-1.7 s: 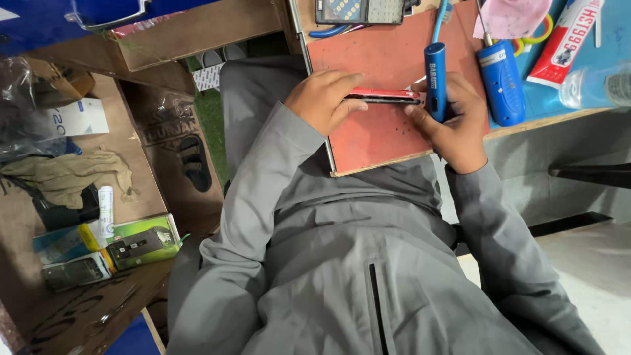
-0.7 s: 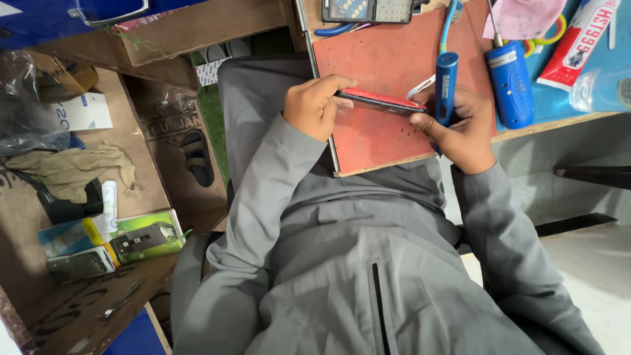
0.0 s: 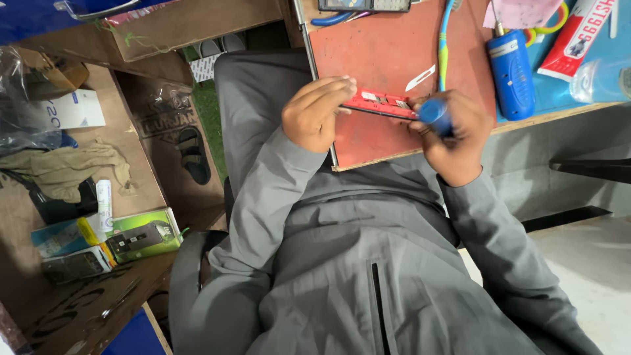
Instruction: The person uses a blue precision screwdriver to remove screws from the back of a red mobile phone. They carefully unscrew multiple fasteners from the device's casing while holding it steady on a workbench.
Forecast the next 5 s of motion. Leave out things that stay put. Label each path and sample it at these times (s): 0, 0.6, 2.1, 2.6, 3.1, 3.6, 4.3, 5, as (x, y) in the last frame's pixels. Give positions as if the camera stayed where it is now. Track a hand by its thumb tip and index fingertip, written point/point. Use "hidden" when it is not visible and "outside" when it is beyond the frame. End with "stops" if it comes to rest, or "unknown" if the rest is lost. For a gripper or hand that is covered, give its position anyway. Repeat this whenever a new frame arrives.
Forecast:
red mobile phone: (381, 105) (369, 103) (394, 101) stops
blue precision screwdriver: (437, 116) (412, 157) (559, 141) (593, 131) outside (625, 158) (626, 160) (608, 150)
left hand: (328, 100)/(350, 86) (342, 121)/(343, 112) (428, 104)/(430, 102) (422, 105)/(433, 98) (463, 131)/(466, 126) (463, 133)/(465, 128) (461, 133)/(470, 128) (439, 125)/(441, 115)
right hand: (419, 124)/(421, 114) (410, 149)/(396, 126) (574, 141)/(541, 130) (608, 138)/(574, 132) outside outside outside outside

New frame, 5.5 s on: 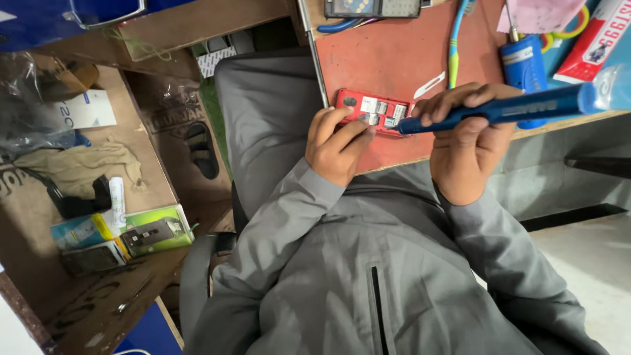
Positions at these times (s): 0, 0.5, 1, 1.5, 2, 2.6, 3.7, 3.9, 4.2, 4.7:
red mobile phone: (376, 111) (369, 112) (368, 112) (364, 111) (361, 108) (368, 109) (382, 115) (388, 108) stops
blue precision screwdriver: (495, 110) (458, 117) (448, 121) (439, 129) (438, 144) (427, 161) (555, 114) (527, 108) (512, 113) (509, 118)
left hand: (368, 136)/(370, 131) (366, 139)/(367, 135) (369, 136)/(367, 136) (366, 140)/(367, 135) (367, 143)/(366, 134) (372, 142)/(371, 134) (359, 137)/(371, 97) (367, 120)/(368, 93) (369, 109)/(367, 95) (361, 109)/(370, 96)
right hand: (475, 122)/(472, 105) (433, 131)/(438, 113) (414, 128)/(423, 116) (410, 124)/(416, 118) (402, 133)/(418, 127) (392, 147)/(408, 138) (559, 113)/(545, 100) (524, 101)/(513, 103) (504, 103)/(501, 101) (481, 120)/(490, 114)

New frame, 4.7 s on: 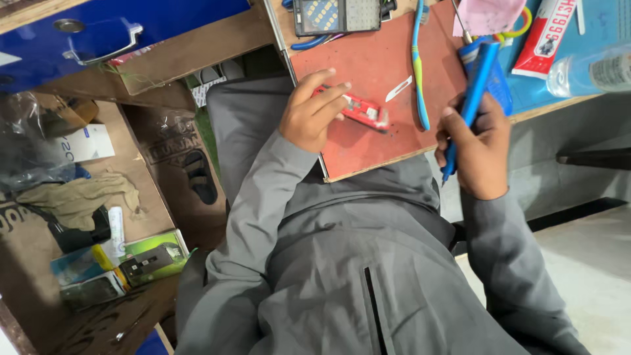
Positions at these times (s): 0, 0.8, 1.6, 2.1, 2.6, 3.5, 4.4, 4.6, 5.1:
red mobile phone: (357, 107) (341, 89) stops
blue precision screwdriver: (471, 106) (507, 127) (505, 128) (541, 156) (528, 155) (508, 162) (505, 112) stops
left hand: (337, 113)/(343, 99) (375, 121)/(384, 111) (402, 149)/(401, 145) (382, 166)/(397, 166) (386, 177)/(396, 174) (391, 182)/(393, 179) (362, 136)/(363, 119) (376, 141)/(369, 121) (376, 135)/(375, 131)
right hand: (447, 112)/(454, 105) (486, 126)/(488, 119) (488, 134)/(487, 127) (593, 161)/(570, 134) (573, 165)/(556, 131) (491, 178)/(503, 146) (488, 117)/(498, 100) (503, 116)/(504, 100) (517, 115)/(505, 107)

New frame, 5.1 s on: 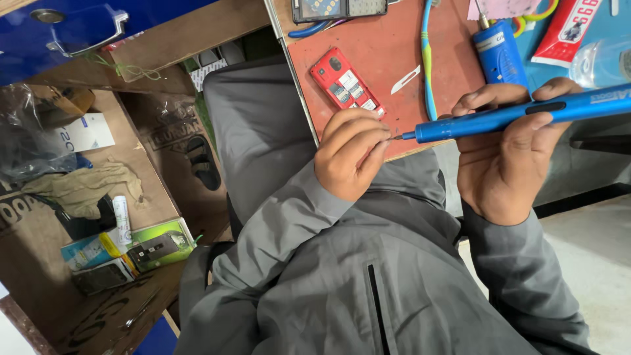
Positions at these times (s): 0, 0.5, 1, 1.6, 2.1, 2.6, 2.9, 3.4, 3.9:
blue precision screwdriver: (525, 115) (524, 116) (515, 103) (473, 97) (458, 97) (461, 109) (450, 116) stops
left hand: (384, 137)/(384, 134) (385, 138)/(385, 134) (377, 136)/(380, 120) (368, 139)/(377, 119) (371, 136)/(378, 120) (375, 128)/(373, 112) (373, 127)/(370, 110) (372, 134)/(375, 117) (376, 130)/(376, 113)
right hand: (540, 120)/(526, 109) (532, 119)/(524, 110) (480, 105)/(499, 90) (433, 103)/(454, 83) (421, 96)/(439, 88) (420, 105)/(440, 98) (408, 109)/(432, 103) (414, 105)/(439, 89) (412, 107)/(436, 97)

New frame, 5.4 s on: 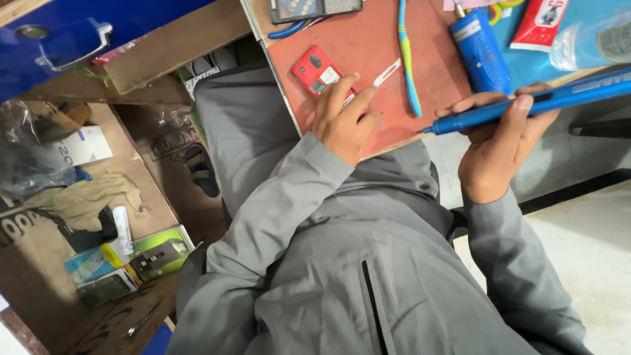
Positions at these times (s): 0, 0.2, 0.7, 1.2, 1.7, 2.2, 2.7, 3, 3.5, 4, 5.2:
blue precision screwdriver: (532, 105) (540, 112) (530, 148) (519, 156) (507, 175) (490, 181) (482, 176) (480, 172) (474, 160) (469, 153) (415, 128)
left hand: (369, 121)/(370, 116) (376, 118)/(379, 95) (377, 139)/(381, 139) (366, 143)/(378, 142) (373, 151)/(372, 149) (366, 162)/(370, 155) (363, 157)/(363, 148) (363, 154)/(360, 148) (354, 158)/(353, 147) (353, 159)/(347, 152) (326, 136)/(334, 117)
right hand: (527, 104)/(517, 92) (532, 113)/(519, 100) (560, 153)/(545, 130) (528, 162)/(527, 135) (476, 177)/(505, 152) (439, 169)/(468, 164) (430, 163)/(458, 160) (431, 161)/(458, 155) (434, 155)/(456, 145) (436, 151)/(454, 139) (377, 125)/(398, 118)

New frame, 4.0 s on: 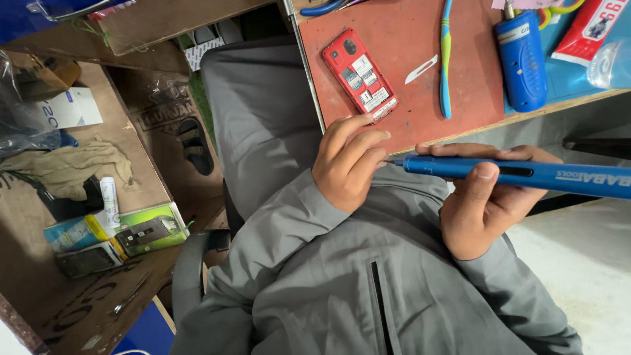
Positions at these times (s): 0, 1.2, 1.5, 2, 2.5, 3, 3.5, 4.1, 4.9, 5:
blue precision screwdriver: (521, 174) (460, 137) (453, 136) (438, 136) (425, 156) (423, 161) (406, 175) (415, 160) (409, 162) (405, 162)
left hand: (382, 160)/(378, 153) (352, 130)/(365, 112) (354, 132)/(364, 113) (356, 126)/(363, 113) (360, 121)/(363, 110) (359, 124)/(363, 110) (358, 127)/(361, 114) (357, 129)/(364, 115) (362, 133)/(364, 120) (359, 132)/(363, 120)
right hand: (486, 166)/(503, 156) (417, 128)/(442, 124) (410, 126)/(435, 120) (402, 125)/(421, 120) (392, 132)/(412, 129) (390, 136)/(409, 134) (377, 144)/(393, 150) (383, 138)/(402, 131) (378, 139)/(395, 133) (377, 140)/(391, 135)

